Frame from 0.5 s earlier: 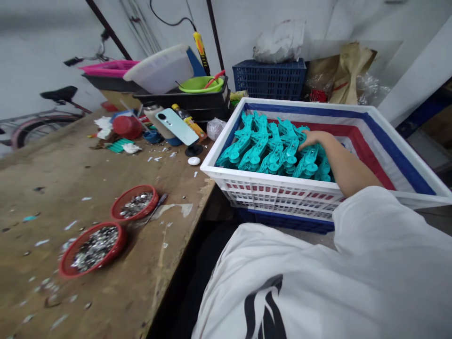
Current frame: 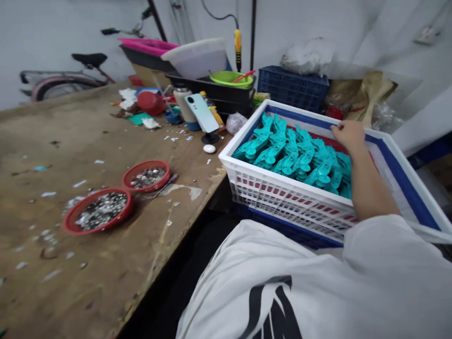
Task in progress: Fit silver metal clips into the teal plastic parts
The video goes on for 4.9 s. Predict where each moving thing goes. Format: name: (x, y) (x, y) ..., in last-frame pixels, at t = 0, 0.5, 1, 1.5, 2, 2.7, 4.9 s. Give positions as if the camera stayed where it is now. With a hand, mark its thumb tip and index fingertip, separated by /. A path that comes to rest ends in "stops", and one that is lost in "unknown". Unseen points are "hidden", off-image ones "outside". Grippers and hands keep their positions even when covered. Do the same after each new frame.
right hand: (331, 126)/(331, 133) (153, 168)/(180, 160) (151, 217)/(131, 226) (158, 213)/(126, 229) (158, 215)/(132, 224) (164, 217)/(129, 226) unknown

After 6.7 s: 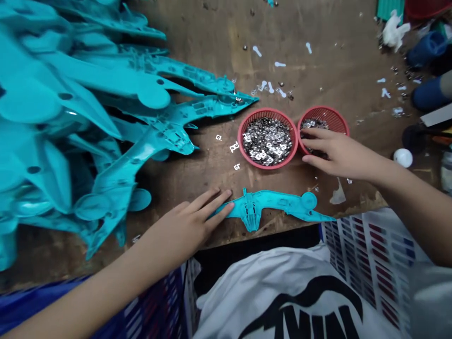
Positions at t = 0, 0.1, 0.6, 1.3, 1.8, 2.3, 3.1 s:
larger red basket of metal clips: (268, 138) (253, 143) (231, 159) stops
smaller red basket of metal clips: (323, 131) (311, 142) (300, 152) (295, 149) stops
teal wing-shaped plastic part: (251, 206) (252, 206) (254, 197) (254, 200) (244, 202) stops
small silver metal clip: hidden hidden hidden hidden hidden (299, 140) (311, 152)
left hand: (207, 219)/(233, 205) (212, 220)/(234, 204) (227, 203)/(238, 177) (225, 232)/(243, 225) (230, 234)/(250, 230) (230, 233)/(251, 226) (228, 236)/(249, 229)
right hand: (300, 159)/(289, 153) (297, 168)/(284, 163) (295, 160)/(287, 161) (296, 156)/(287, 157) (293, 158)/(287, 159) (300, 145)/(292, 139) (314, 147)/(312, 154)

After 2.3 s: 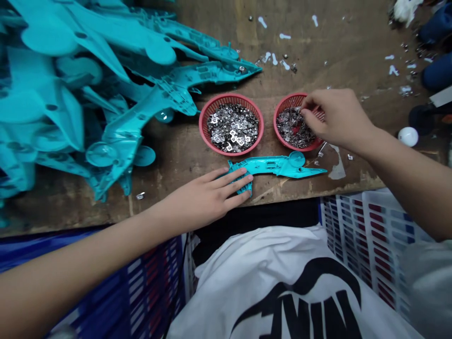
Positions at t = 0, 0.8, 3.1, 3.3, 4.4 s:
small silver metal clip: (299, 110) (310, 123) (293, 129) (284, 148) (279, 158)
left hand: (227, 200)/(247, 196) (224, 203)/(246, 198) (214, 249)/(243, 217) (220, 215)/(242, 199) (214, 210)/(240, 200)
right hand: (299, 113)/(292, 110) (313, 117)/(311, 125) (307, 126)/(293, 135) (289, 147)/(284, 151) (281, 155)/(273, 161)

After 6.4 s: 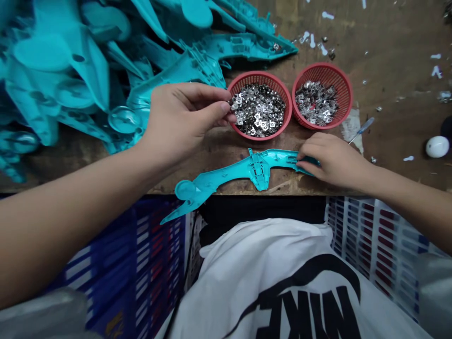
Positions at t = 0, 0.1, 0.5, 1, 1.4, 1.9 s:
small silver metal clip: (234, 105) (234, 105) (230, 99) (239, 106) (281, 219) hidden
left hand: (239, 104)/(231, 100) (237, 102)/(227, 99) (235, 92)/(225, 91) (241, 114)/(240, 112) (282, 231)/(292, 224) (283, 231)/(279, 193)
right hand: (297, 162)/(298, 165) (297, 162)/(298, 165) (298, 162)/(299, 166) (294, 167)/(294, 168) (294, 220)/(285, 224) (288, 196)/(284, 198)

